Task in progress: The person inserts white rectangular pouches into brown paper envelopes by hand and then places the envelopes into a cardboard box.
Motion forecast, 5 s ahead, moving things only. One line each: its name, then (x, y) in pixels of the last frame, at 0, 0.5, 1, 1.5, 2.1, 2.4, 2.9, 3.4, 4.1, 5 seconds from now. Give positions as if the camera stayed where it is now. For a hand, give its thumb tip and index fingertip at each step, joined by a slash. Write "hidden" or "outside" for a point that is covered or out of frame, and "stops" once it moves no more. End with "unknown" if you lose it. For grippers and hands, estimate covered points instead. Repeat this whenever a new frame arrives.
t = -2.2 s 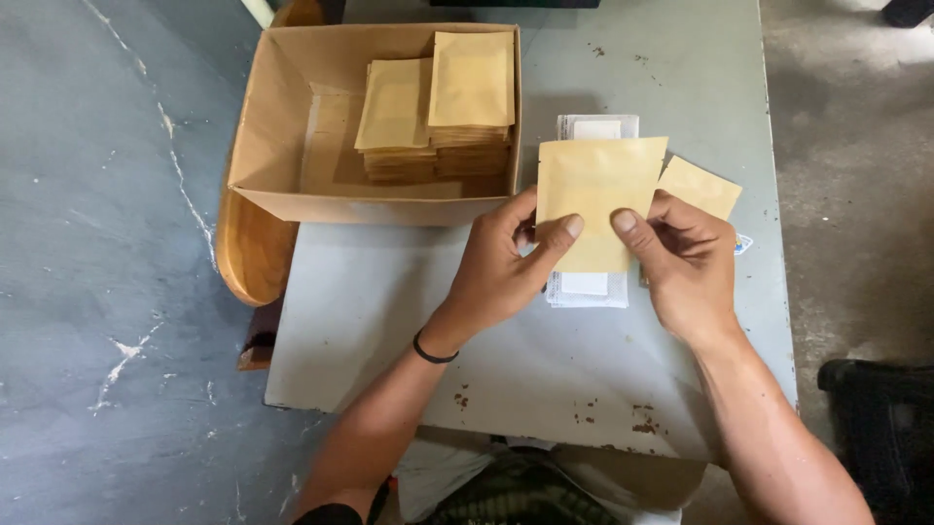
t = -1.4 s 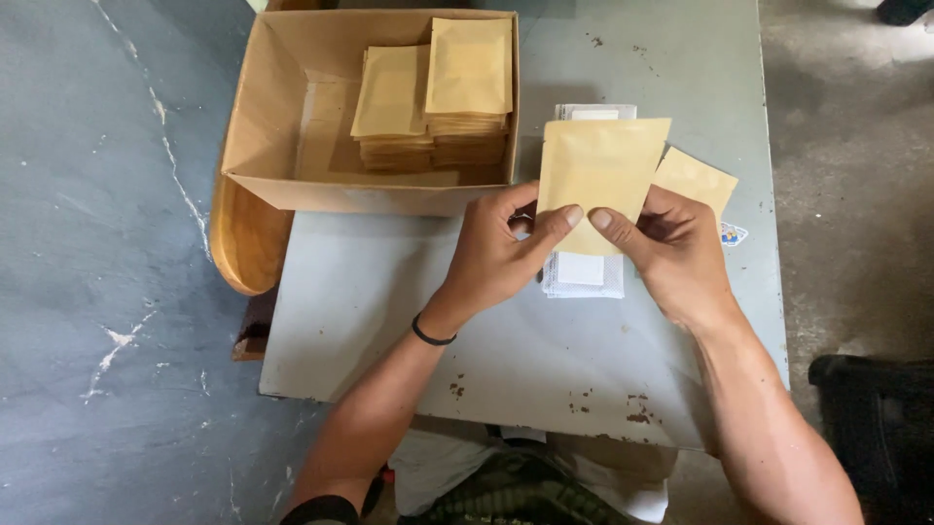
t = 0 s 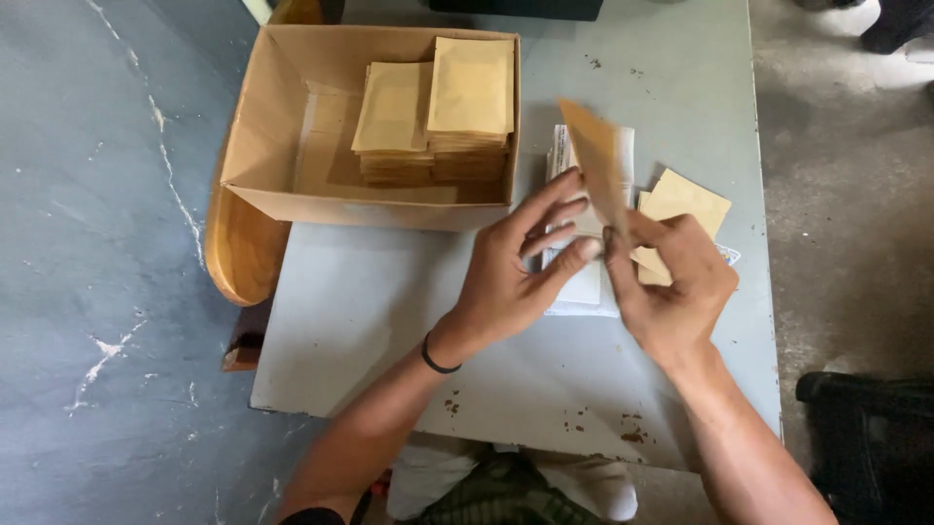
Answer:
brown paper envelope: (598, 168) (606, 210) (584, 227) (600, 203) (576, 177) (580, 188) (588, 213) (543, 179) stops
left hand: (594, 245)/(576, 169) (574, 243)/(583, 238) (573, 230)/(567, 239) (576, 247)/(576, 240) (572, 240)/(562, 211) (574, 236)/(566, 217) (574, 231)/(569, 222) (535, 199)/(525, 188) (554, 204)/(544, 196) (525, 204)/(518, 202)
right hand: (617, 229)/(620, 221) (625, 230)/(621, 235) (596, 234)/(599, 240) (614, 227)/(612, 239) (597, 231)/(605, 223) (606, 228)/(609, 233) (635, 215)/(628, 227) (580, 250)/(589, 241) (604, 227)/(603, 242) (589, 241)/(598, 236)

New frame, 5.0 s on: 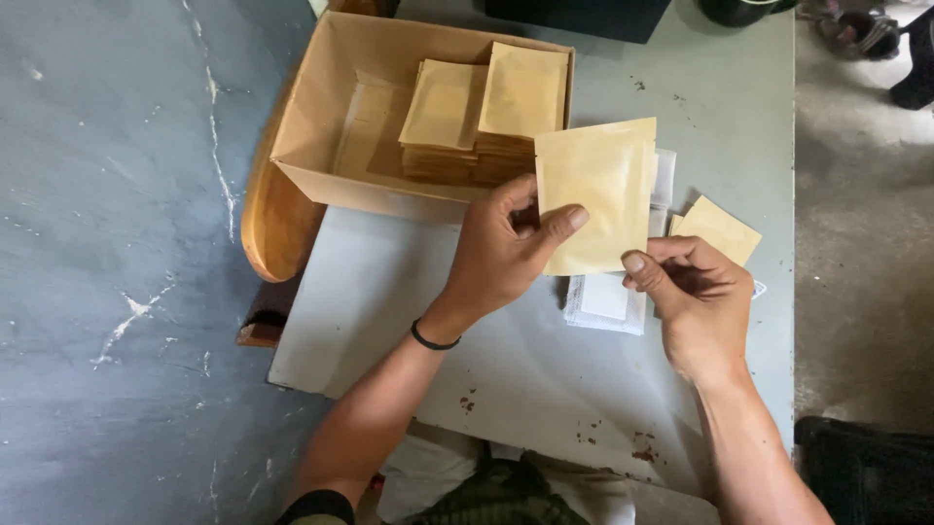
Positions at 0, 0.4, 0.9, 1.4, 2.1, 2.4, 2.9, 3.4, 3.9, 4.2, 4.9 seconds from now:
brown paper envelope: (595, 198) (430, 73) (438, 97) (442, 100) (451, 100) stops
brown paper envelope: (715, 232) (715, 232) (715, 232) (715, 232) (715, 232) (715, 232) (714, 237) (720, 210) (644, 206) (652, 191) (624, 206)
left hand: (583, 213)/(570, 210) (424, 76)/(393, 73) (435, 103)/(407, 95) (441, 109)/(421, 81) (456, 107)/(438, 75) (522, 123)/(525, 105) (636, 246)/(655, 247) (635, 267)/(650, 251) (630, 268)/(633, 250) (622, 265)/(621, 254) (628, 266)/(627, 254)
right hand: (627, 257)/(637, 252) (636, 255)/(642, 254) (630, 249)/(637, 243) (633, 250)/(641, 243) (711, 217)/(700, 242) (710, 246)/(702, 241) (673, 271)/(682, 261) (734, 236)/(739, 253) (647, 249)/(639, 240) stops

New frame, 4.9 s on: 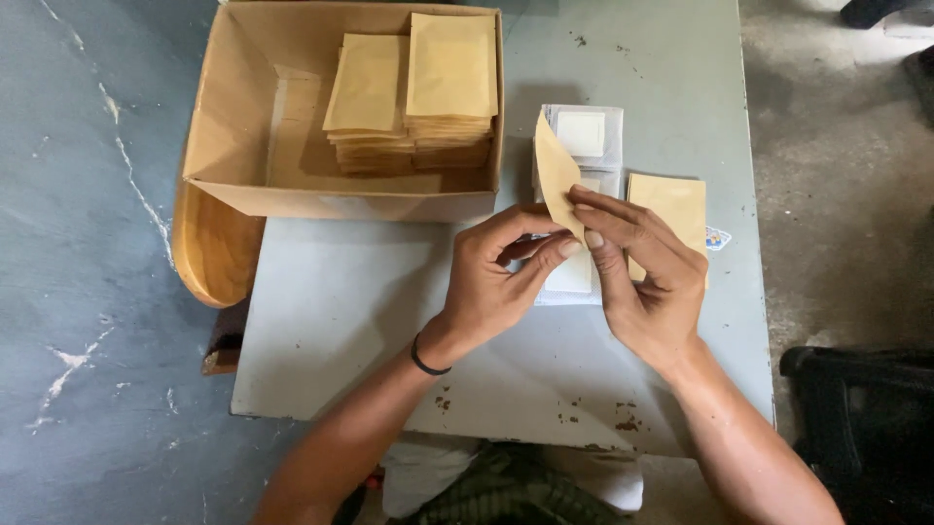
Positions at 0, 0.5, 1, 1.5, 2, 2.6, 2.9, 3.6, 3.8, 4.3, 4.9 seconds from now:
left hand: (573, 242)/(571, 230) (558, 233)/(561, 233) (541, 226)/(537, 202) (490, 191)/(496, 181) (479, 187)/(492, 197) (485, 190)/(489, 213) (487, 190)/(491, 217) (481, 188)/(488, 214) (482, 190)/(486, 205) (467, 178)/(475, 198) (471, 177)/(478, 189)
right hand: (589, 225)/(574, 209) (579, 239)/(580, 211) (637, 228)/(651, 250) (614, 212)/(638, 213) (618, 204)/(617, 205) (614, 211)/(623, 216) (621, 213)/(626, 202) (639, 217)/(617, 194) (659, 219)/(632, 200) (676, 223)/(635, 187) (694, 258)/(653, 181)

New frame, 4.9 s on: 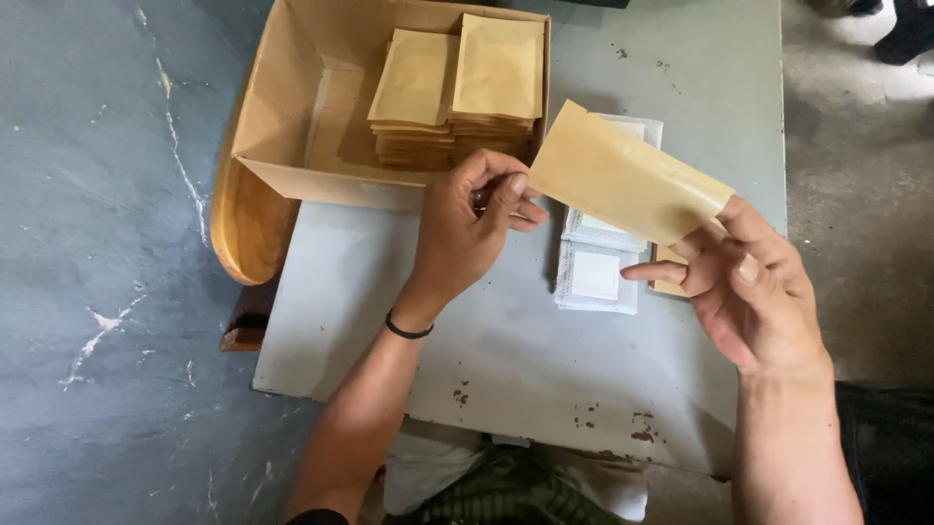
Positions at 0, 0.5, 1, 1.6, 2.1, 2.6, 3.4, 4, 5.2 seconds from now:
brown paper envelope: (625, 176) (551, 197) (541, 183) (543, 154) (572, 198) (578, 201) (528, 173) (513, 163) (557, 180)
white rectangular pouch: (597, 276) (597, 276) (597, 276) (597, 276) (597, 276) (594, 288) (612, 250) (621, 251) (603, 285)
left hand: (524, 173)/(525, 187) (560, 187)/(616, 168) (551, 161)/(578, 136) (545, 123)/(580, 117) (588, 189)/(625, 173) (592, 197)/(634, 182) (530, 154)/(578, 133) (505, 138)/(551, 122) (549, 155)/(601, 147)
right hand: (739, 269)/(699, 192) (531, 343)/(553, 249) (514, 324)/(547, 247) (680, 225)/(659, 219) (602, 293)/(596, 268) (588, 315)/(594, 275) (624, 254)/(622, 243) (619, 245)/(619, 240) (605, 243)/(585, 263)

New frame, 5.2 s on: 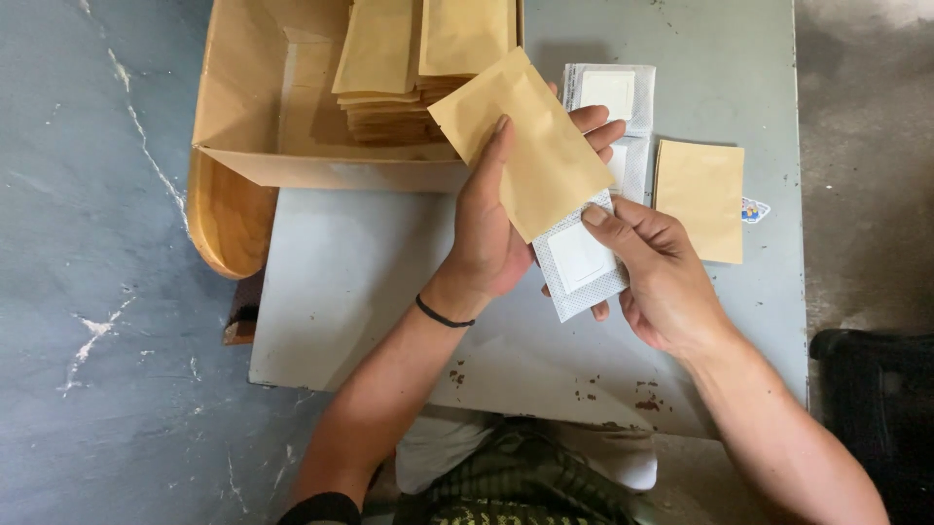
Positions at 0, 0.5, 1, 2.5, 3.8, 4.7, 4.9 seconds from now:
brown paper envelope: (524, 146) (525, 146) (534, 149) (518, 134) (517, 128) (553, 62) (552, 82)
white rectangular pouch: (582, 258) (579, 261) (580, 261) (586, 235) (573, 233) (608, 175) (605, 186)
left hand: (509, 117)/(570, 103) (504, 116)/(602, 120) (520, 124)/(608, 122) (536, 153)/(590, 85) (558, 159)/(601, 90) (573, 163)/(554, 99) (572, 172)/(556, 130)
right hand: (585, 211)/(566, 234) (581, 219)/(558, 237) (583, 222)/(573, 248) (591, 223)/(595, 208) (582, 244)/(581, 216) (661, 181)/(595, 216) (607, 209)/(606, 206)

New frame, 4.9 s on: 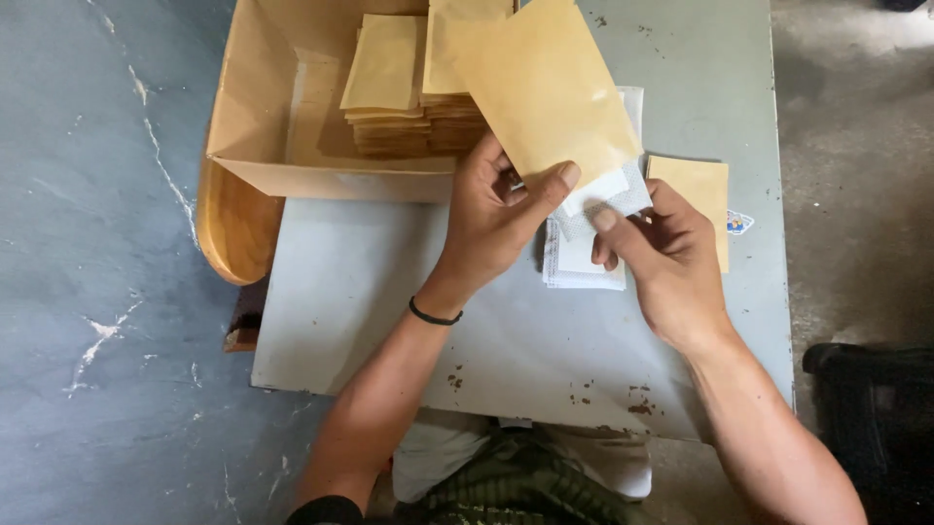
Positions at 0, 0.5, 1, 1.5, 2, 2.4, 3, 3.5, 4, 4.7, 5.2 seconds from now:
brown paper envelope: (547, 99) (505, 136) (520, 147) (499, 144) (504, 147) (517, 156) (524, 160) (555, 199) (571, 206) (568, 188) (612, 183)
white rectangular pouch: (595, 193) (557, 223) (566, 233) (545, 218) (548, 222) hidden hidden hidden hidden hidden hidden
left hand: (566, 181)/(551, 143) (515, 141)/(557, 85) (528, 150)/(576, 102) (496, 134)/(544, 91) (507, 139)/(549, 100) (527, 148)/(567, 117) (547, 157)/(580, 121) (537, 147)/(574, 157) (554, 163)/(573, 146) (561, 180)/(579, 199) (599, 202)/(598, 200)
right hand: (599, 216)/(598, 213) (567, 236)/(567, 241) (577, 233)/(579, 227) (579, 232)/(555, 216) (564, 239)/(547, 214) (582, 234)/(555, 210) (595, 212)/(564, 193) (607, 234)/(610, 225) (590, 237)/(619, 242) (616, 218)/(663, 154) (637, 189)/(638, 192)

